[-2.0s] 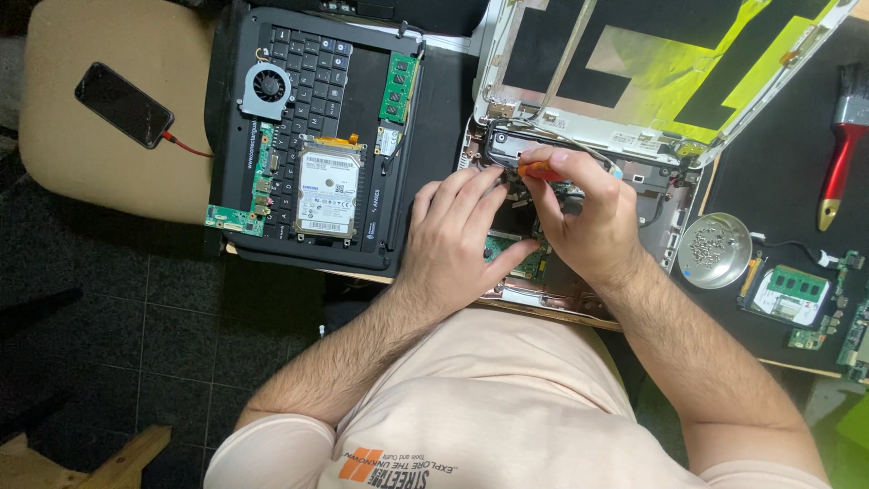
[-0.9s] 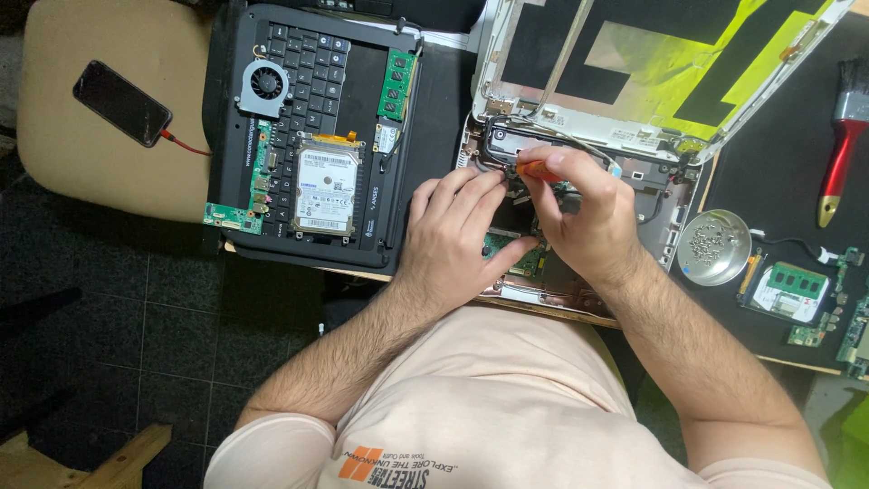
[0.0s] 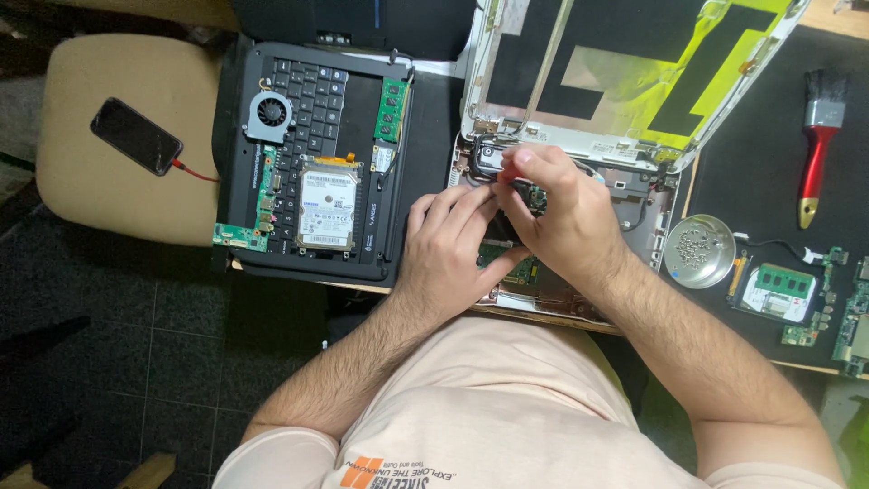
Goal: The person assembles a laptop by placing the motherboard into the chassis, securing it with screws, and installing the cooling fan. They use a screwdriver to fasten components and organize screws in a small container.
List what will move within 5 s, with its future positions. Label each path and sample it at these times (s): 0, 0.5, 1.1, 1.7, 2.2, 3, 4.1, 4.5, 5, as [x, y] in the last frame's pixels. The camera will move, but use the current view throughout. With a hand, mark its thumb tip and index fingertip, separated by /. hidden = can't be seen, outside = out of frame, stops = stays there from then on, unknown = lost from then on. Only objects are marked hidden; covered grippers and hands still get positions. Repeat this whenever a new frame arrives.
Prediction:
orange-handled screwdriver: [509, 171] [509, 166] [503, 169] [501, 175] [500, 191] hidden hidden hidden hidden
right hand: [504, 177]/[518, 158] [500, 172]/[518, 150] [497, 173]/[503, 152] [495, 181]/[499, 159] [504, 175]/[516, 166] [514, 179]/[514, 171] [512, 183]/[509, 173] [503, 183]/[505, 167] [518, 191]/[509, 179]

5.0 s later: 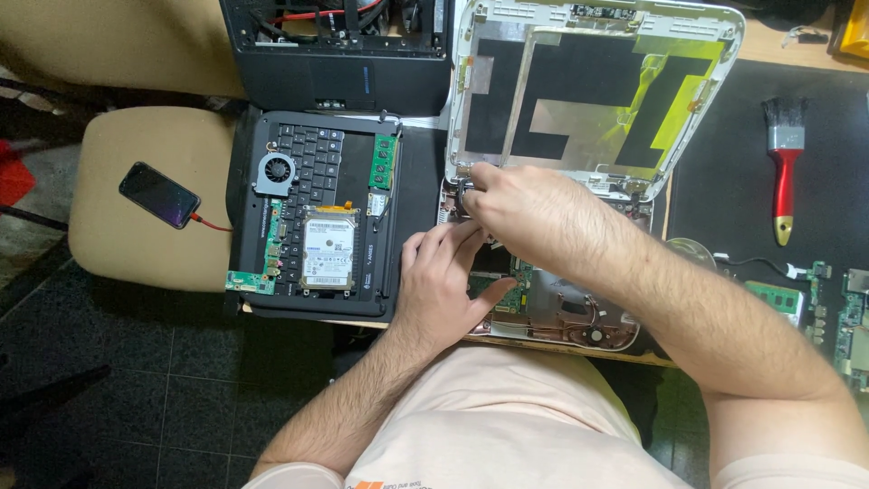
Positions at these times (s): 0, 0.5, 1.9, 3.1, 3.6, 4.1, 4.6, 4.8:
orange-handled screwdriver: hidden hidden [526, 258] [617, 310] [630, 292] [613, 297] [602, 294] [601, 295]
small silver laptop cooling fan: [276, 173] [276, 173] [276, 173] [277, 170] [451, 237] [469, 228] [476, 224] [477, 222]
left hand: [512, 280]/[486, 233] [512, 279]/[486, 234] [508, 278]/[482, 236] [290, 191]/[260, 163] [436, 254]/[446, 236] [451, 242]/[460, 230] [455, 239]/[464, 230] [461, 238]/[462, 232]
right hand: [504, 221]/[495, 210] [493, 224]/[490, 208] [537, 272]/[539, 271] [594, 296]/[602, 322] [614, 284]/[606, 277] [594, 283]/[588, 282] [587, 284]/[580, 281] [585, 285]/[579, 280]

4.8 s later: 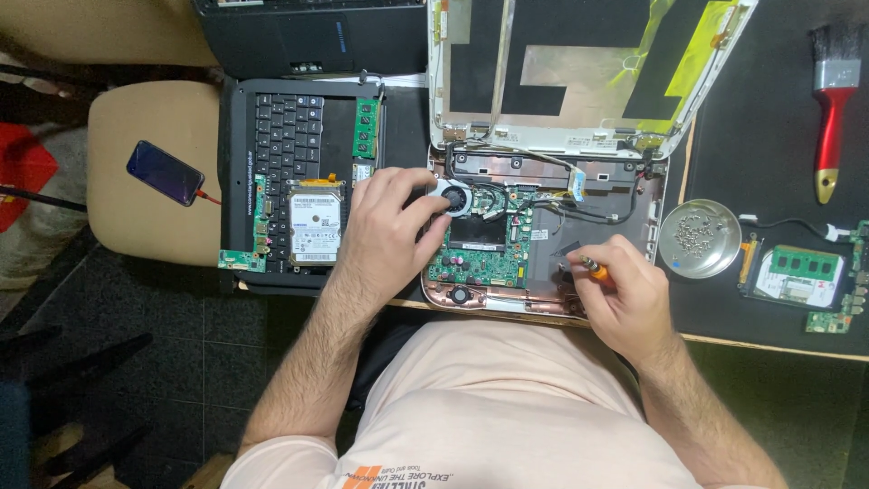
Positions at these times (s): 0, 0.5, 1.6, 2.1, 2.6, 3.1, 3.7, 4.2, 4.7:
orange-handled screwdriver: [596, 272] [591, 274] [583, 275] [582, 271] stops
left hand: [442, 215]/[443, 208] [452, 213]/[444, 200] [449, 216]/[444, 187] [448, 214]/[445, 185] [446, 212]/[449, 183] [440, 210]/[435, 179] [441, 212]/[433, 179] [454, 208]/[454, 195] [465, 198]/[463, 192]

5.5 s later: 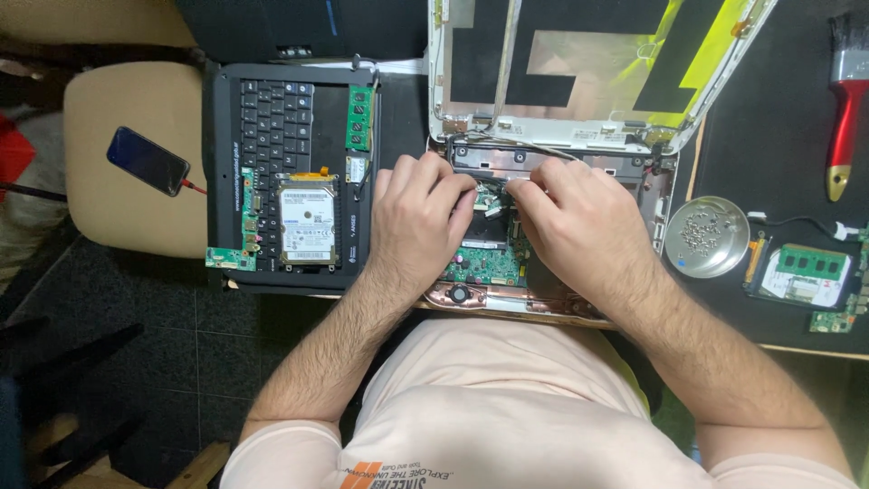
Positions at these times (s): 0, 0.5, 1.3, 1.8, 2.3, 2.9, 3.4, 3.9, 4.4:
left hand: [472, 189]/[469, 189] [474, 190]/[475, 188] [480, 183]/[468, 184] [478, 182]/[471, 183] [478, 177]/[472, 180] [481, 182]/[472, 179] [476, 170]/[478, 167] [477, 173]/[479, 169] [488, 180]/[480, 173]

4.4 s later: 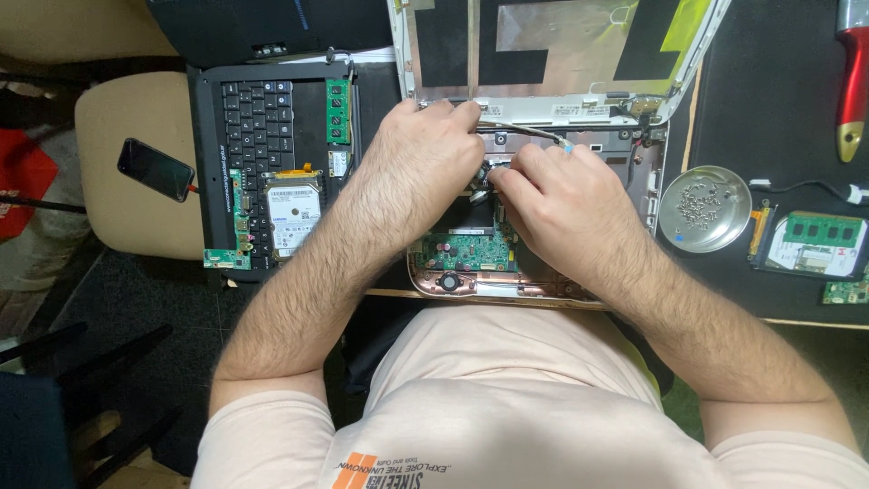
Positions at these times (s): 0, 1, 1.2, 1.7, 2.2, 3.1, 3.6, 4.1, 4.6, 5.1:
orange-handled screwdriver: hidden hidden hidden hidden [509, 211] hidden hidden hidden [556, 233] [777, 223]
left hand: [477, 163]/[467, 157] [471, 148]/[481, 145] [461, 151]/[471, 150] [425, 200]/[426, 191] [425, 195]/[415, 170] [426, 193]/[415, 169] [428, 197]/[417, 171] [427, 198]/[414, 175] [416, 193]/[409, 168] [399, 199]/[411, 163]
right hand: [507, 187]/[506, 182] [508, 189]/[507, 184] [506, 191]/[506, 184] [492, 191]/[489, 185] [492, 199]/[487, 188] [491, 202]/[487, 191] [494, 204]/[487, 197] [493, 203]/[487, 197] [548, 228]/[530, 218] [731, 209]/[757, 224]

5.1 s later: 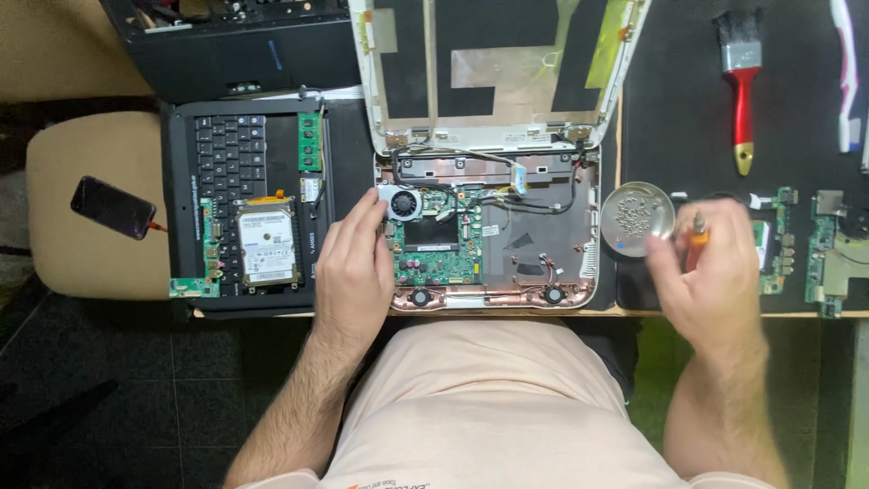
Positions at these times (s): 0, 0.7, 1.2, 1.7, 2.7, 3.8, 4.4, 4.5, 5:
orange-handled screwdriver: [695, 242] [670, 186] [597, 201] hidden hidden hidden hidden hidden hidden
round metal dish of screws: [637, 219] [649, 177] stops
left hand: [373, 234]/[383, 201] [388, 252]/[403, 227] [405, 275]/[400, 261] [428, 285]/[406, 240] [426, 275]/[404, 234] [429, 272]/[404, 234] [437, 271]/[412, 233] stops
right hand: [659, 232]/[680, 244] [637, 215]/[667, 201] [596, 208]/[572, 178] [443, 229]/[432, 229] [424, 233]/[425, 247] [443, 232]/[421, 216] [417, 224]/[413, 212] [423, 225]/[416, 222] [419, 227]/[420, 221]

